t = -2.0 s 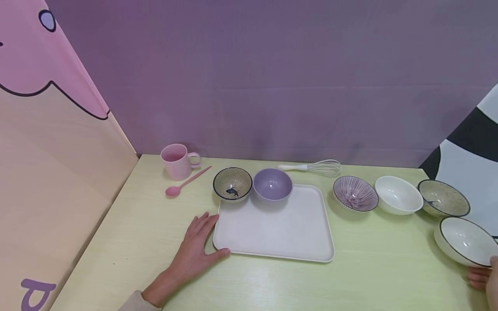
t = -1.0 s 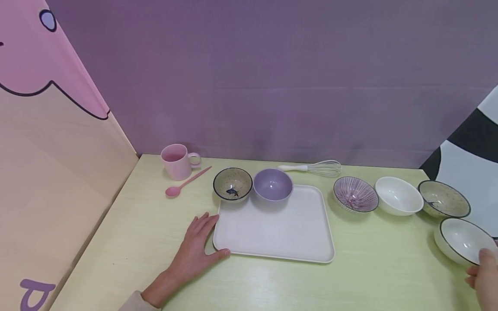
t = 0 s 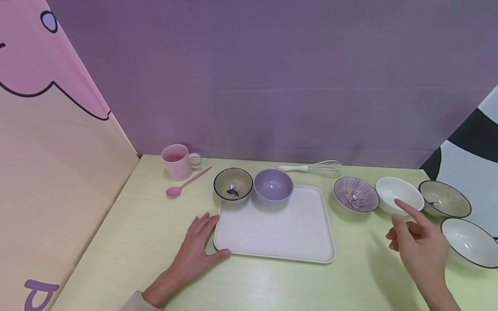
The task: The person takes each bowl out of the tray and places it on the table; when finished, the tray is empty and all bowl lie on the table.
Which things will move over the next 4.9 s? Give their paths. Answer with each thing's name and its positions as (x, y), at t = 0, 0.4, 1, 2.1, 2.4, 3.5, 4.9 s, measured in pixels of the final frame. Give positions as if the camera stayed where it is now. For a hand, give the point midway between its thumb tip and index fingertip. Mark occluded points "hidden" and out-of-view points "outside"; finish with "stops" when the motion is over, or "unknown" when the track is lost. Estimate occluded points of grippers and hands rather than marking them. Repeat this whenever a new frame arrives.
plain purple bowl: (273, 187) (273, 187) (273, 187) (273, 187) (273, 187) (288, 194) (372, 230)
right hand: (398, 206) (360, 198) (320, 192) (295, 183) (295, 183) (313, 189) (397, 224)

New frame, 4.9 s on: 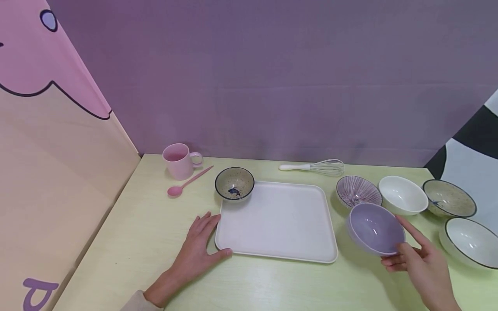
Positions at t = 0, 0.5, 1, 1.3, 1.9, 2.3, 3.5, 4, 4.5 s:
plain purple bowl: (375, 230) (401, 234) (412, 238) (418, 238) stops
right hand: (400, 224) (428, 231) (440, 238) (447, 240) (457, 241) (458, 241) (403, 215) (345, 205) (298, 201)

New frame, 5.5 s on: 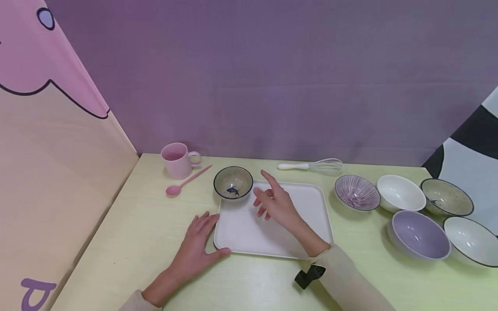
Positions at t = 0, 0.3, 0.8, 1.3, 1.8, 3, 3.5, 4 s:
beige bowl with blue fish design: (233, 185) (233, 185) (233, 185) (234, 187) (243, 189) (315, 216) (346, 233) hidden
right hand: (266, 179) (261, 174) (258, 178) (259, 180) (269, 182) (341, 210) (370, 227) unknown

